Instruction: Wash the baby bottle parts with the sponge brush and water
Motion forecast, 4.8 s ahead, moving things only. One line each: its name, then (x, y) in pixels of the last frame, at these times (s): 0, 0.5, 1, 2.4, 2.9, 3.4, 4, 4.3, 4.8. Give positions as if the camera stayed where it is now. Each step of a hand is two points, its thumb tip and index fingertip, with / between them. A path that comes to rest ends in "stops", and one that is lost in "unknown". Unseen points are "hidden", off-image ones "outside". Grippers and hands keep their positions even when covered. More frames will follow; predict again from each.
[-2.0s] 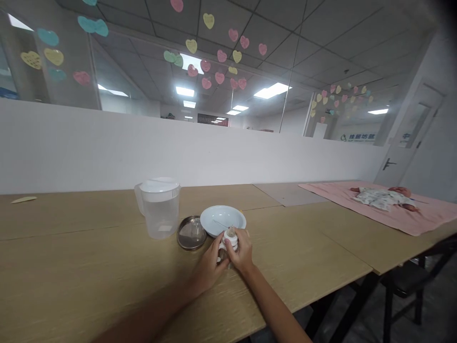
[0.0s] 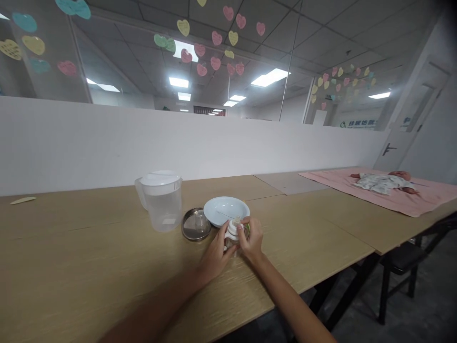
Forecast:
clear bottle cap: (199, 220) (199, 220) (199, 220) (199, 220) (199, 220) (199, 220) (200, 220) (197, 216) (231, 221)
left hand: (235, 246)/(229, 222) (232, 244)/(232, 224) (235, 247)/(230, 229) (236, 244)/(223, 219) (234, 243)/(226, 223) (224, 236)/(215, 217) (203, 226)/(202, 213) (202, 217)/(195, 206) (233, 228)/(230, 213)
right hand: (241, 226)/(241, 226) (233, 239)/(230, 241) (243, 233)/(241, 227) (241, 227)/(239, 214) (231, 229)/(229, 219) (228, 230)/(231, 221) (227, 230)/(231, 221) (226, 231)/(232, 218) (226, 231)/(238, 210)

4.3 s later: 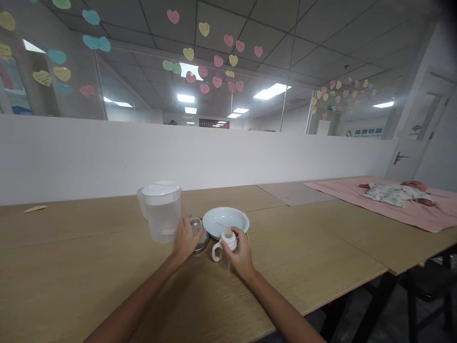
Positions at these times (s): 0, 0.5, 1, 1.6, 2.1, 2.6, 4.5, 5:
clear bottle cap: (196, 227) (228, 232) (229, 233) (228, 233) (228, 232) (229, 232) hidden (236, 227)
left hand: (200, 228)/(194, 216) (230, 240)/(228, 224) (231, 240)/(226, 223) (231, 240)/(227, 223) (231, 241)/(227, 223) (230, 240)/(227, 223) (233, 263)/(228, 234) (232, 263)/(228, 234)
right hand: (224, 243)/(230, 230) (223, 244)/(236, 221) stops

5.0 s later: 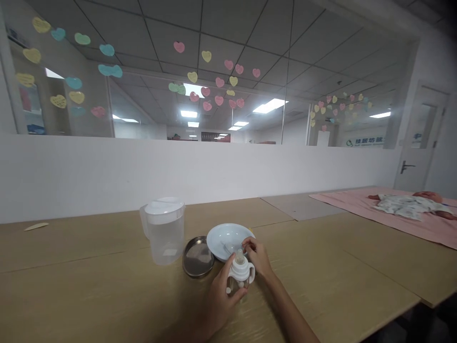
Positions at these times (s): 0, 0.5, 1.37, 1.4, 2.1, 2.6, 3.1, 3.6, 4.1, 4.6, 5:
clear baby bottle with white handles: (239, 280) (234, 281) (237, 281) (237, 281) (238, 279) (238, 277) (240, 275) (240, 274) stops
white nipple collar with straw: (241, 265) (238, 265) (238, 264) (238, 264) (239, 260) (242, 257) (253, 227) (255, 222) (240, 238) (246, 238) (247, 238)
clear bottle cap: (244, 247) (234, 244) stops
right hand: (247, 246)/(242, 246) (235, 260)/(236, 261) (249, 252)/(244, 241) (247, 253)/(243, 242) (244, 260)/(241, 244) (237, 263)/(237, 248) (248, 231)/(252, 217) (249, 224)/(254, 217) (236, 240)/(238, 231) (241, 242)/(246, 236) (241, 240)/(247, 236)

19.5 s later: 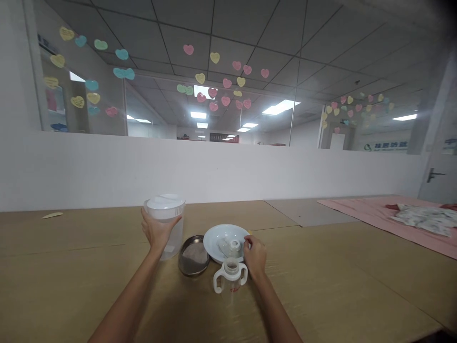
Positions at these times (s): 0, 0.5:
translucent pitcher with white lid: (166, 225) (182, 214)
left hand: (180, 215)/(142, 206) (201, 225)/(198, 203)

